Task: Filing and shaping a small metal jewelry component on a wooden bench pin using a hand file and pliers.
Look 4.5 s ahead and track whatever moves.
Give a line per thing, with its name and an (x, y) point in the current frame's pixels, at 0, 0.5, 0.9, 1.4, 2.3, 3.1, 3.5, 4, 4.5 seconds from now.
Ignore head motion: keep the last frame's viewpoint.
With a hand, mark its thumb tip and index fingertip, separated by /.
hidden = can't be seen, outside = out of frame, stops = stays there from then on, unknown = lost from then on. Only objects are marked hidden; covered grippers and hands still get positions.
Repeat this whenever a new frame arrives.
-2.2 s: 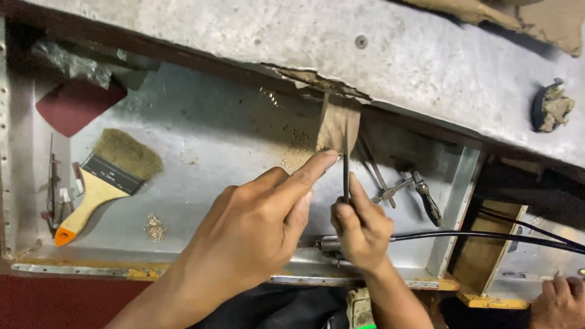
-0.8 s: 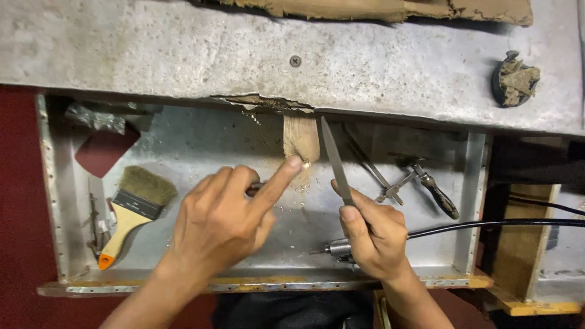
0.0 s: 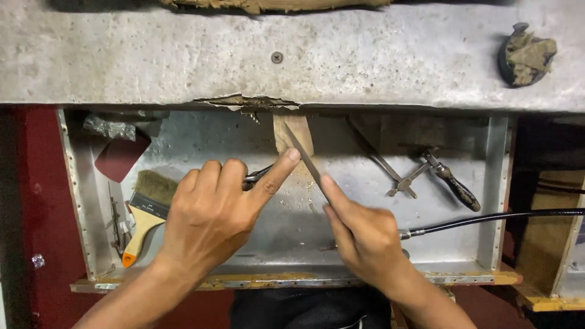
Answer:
pointed steel hand file: (310, 165) (314, 175) (319, 184) (304, 151) (311, 163) (315, 170) (319, 180) (310, 156) (324, 178)
right hand: (328, 209)/(328, 183) (331, 216)/(333, 192) (331, 217)/(333, 194) (324, 196)/(323, 170) (329, 203)/(328, 178) (332, 211)/(330, 190) (333, 210)/(334, 190) (326, 203)/(331, 173) (332, 209)/(337, 180)

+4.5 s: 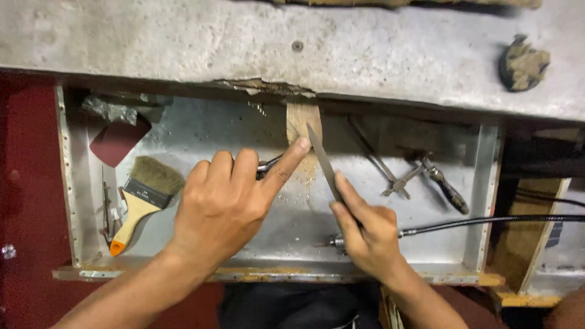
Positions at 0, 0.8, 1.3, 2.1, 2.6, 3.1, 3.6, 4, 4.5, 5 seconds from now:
pointed steel hand file: (327, 168) (316, 144) (320, 155) (323, 159) (320, 148) (327, 174) (337, 164) (421, 143) (380, 175) (359, 162)
dark-handled pliers: (265, 167) (265, 164) (263, 166) (262, 161) (264, 163) (262, 165) (262, 179) (293, 249) (295, 238) (283, 226)
small metal jewelry piece: hidden hidden hidden hidden hidden hidden (303, 150) (333, 215) (346, 213) (328, 183)
left hand: (245, 160)/(304, 137) (246, 159)/(305, 137) (239, 159)/(304, 137) (241, 159)/(303, 138) (241, 162)/(304, 140) (243, 158)/(301, 141) (272, 186)/(295, 151) (308, 258)/(324, 205) (284, 257)/(320, 205) (282, 234)/(310, 181)
right hand: (333, 199)/(341, 170) (327, 192)/(334, 163) (328, 191)/(336, 165) (334, 200)/(341, 170) (332, 194)/(339, 167) (335, 203)/(338, 173) (341, 201)/(355, 166) (373, 186)/(368, 177) (351, 210)/(347, 204) (350, 196)/(350, 174)

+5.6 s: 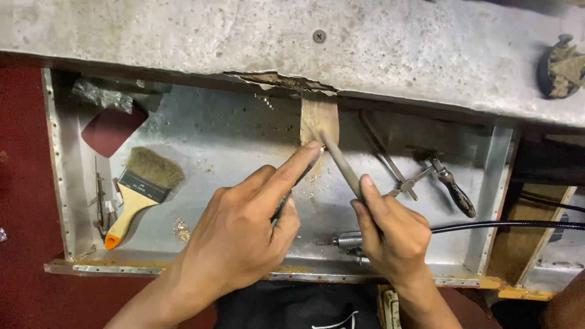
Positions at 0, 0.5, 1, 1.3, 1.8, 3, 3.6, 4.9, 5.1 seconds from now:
pointed steel hand file: (346, 170) (351, 172) (339, 171) (338, 166) (340, 174) (330, 148) (344, 175) (342, 165) (327, 141)
dark-handled pliers: (283, 200) (280, 196) (269, 190) (271, 191) hidden (281, 169) (281, 175) (280, 169) (282, 169)
left hand: (286, 204)/(313, 144) (284, 205)/(312, 142) (282, 192)/(311, 139) (283, 191)/(309, 141) (282, 190)/(311, 140) (268, 170)/(316, 134) (265, 168)/(316, 130) (261, 170)/(320, 135) (266, 172)/(319, 134)
right hand: (359, 198)/(369, 178) (355, 212)/(360, 183) (343, 216)/(349, 185) (342, 211)/(349, 181) (340, 214)/(350, 183) (346, 196)/(350, 174) (351, 205)/(356, 185) (352, 207)/(358, 187) (341, 197)/(347, 174)

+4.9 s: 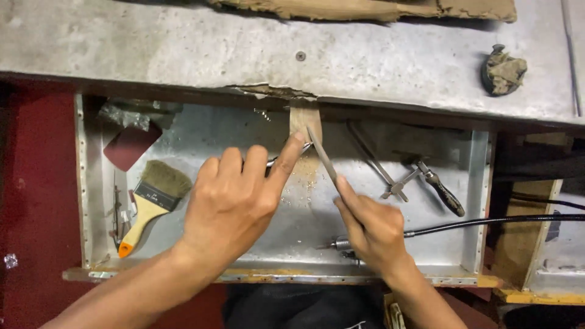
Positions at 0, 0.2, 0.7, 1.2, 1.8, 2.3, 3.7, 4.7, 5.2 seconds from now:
pointed steel hand file: (327, 164) (313, 143) (326, 170) (325, 168) (311, 150) (309, 144) (379, 205) (370, 198) (365, 190)
dark-handled pliers: (271, 163) (272, 163) (273, 164) (276, 162) (274, 163) (274, 163) (311, 243) (315, 251) (310, 244)
small metal jewelry piece: (309, 144) (309, 146) (312, 147) (315, 145) (313, 144) (311, 144) (349, 211) (357, 223) (351, 212)
left hand: (254, 164)/(302, 134) (259, 165)/(302, 134) (257, 162)/(307, 132) (260, 161)/(309, 132) (255, 162)/(306, 132) (264, 162)/(305, 133) (321, 251)/(342, 202) (300, 274)/(350, 217) (304, 254)/(339, 206)
right hand: (339, 203)/(341, 182) (328, 193)/(330, 169) (334, 208)/(334, 174) (341, 210)/(343, 181) (328, 200)/(330, 167) (328, 188)/(330, 163) (346, 218)/(353, 203) (358, 222)/(351, 216) (357, 213)/(354, 197)

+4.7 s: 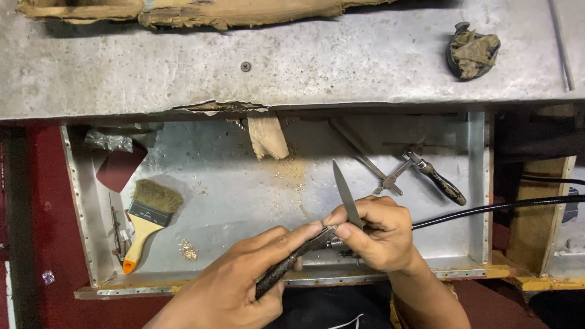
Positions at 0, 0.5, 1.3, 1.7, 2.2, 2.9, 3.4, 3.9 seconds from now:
pointed steel hand file: (347, 199) (341, 192) (286, 148) (292, 158) (313, 178) (300, 170) (293, 152) (299, 163)
dark-handled pliers: (289, 260) (284, 254) (242, 179) (243, 178) (244, 181) (243, 178) (245, 178) (237, 181)
small metal jewelry piece: (334, 228) (327, 216) hidden hidden (288, 154) hidden hidden (277, 156)
left hand: (276, 285)/(323, 223) (281, 264)/(311, 212) (225, 179)/(280, 151) (225, 178)/(278, 153) (222, 180)/(279, 151) (227, 180)/(278, 151) (226, 179)/(281, 150) (224, 176)/(269, 157)
right hand: (336, 226)/(330, 219) (333, 217)/(331, 199) (312, 192)/(309, 163) (314, 197)/(311, 169) (328, 206)/(324, 181) (317, 207)/(316, 176) (312, 193)/(312, 166) (317, 199)/(315, 171)

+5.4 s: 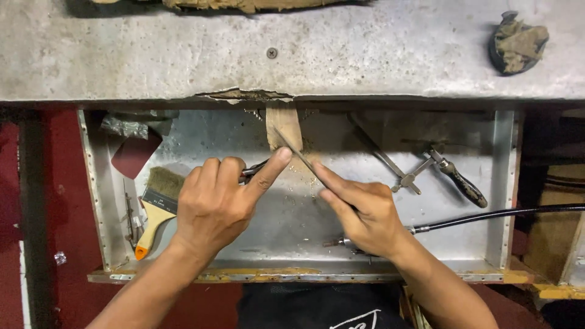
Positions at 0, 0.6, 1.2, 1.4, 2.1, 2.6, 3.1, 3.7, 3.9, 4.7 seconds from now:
pointed steel hand file: (303, 159) (331, 165) (322, 168) (320, 158) (325, 175) (323, 157) (334, 178) (322, 176) (313, 150) (334, 169)
dark-handled pliers: (250, 172) (256, 191) (244, 188) (243, 191) (249, 190) stops
left hand: (235, 168)/(285, 154) (267, 198)/(278, 148) (255, 194)/(282, 145) (255, 192)/(281, 144) (262, 192)/(282, 141) (262, 192)/(284, 143) (261, 193)/(282, 141) (262, 194)/(282, 140) (263, 195)/(283, 141) (260, 192)/(286, 143)
right hand: (325, 196)/(323, 169) (337, 202)/(342, 166) (333, 202)/(330, 170) (330, 194)/(328, 163) (331, 204)/(330, 174) (338, 186)/(333, 158) (344, 202)/(340, 174) (323, 209)/(327, 180) (318, 192)/(322, 162) (349, 189)/(343, 165)

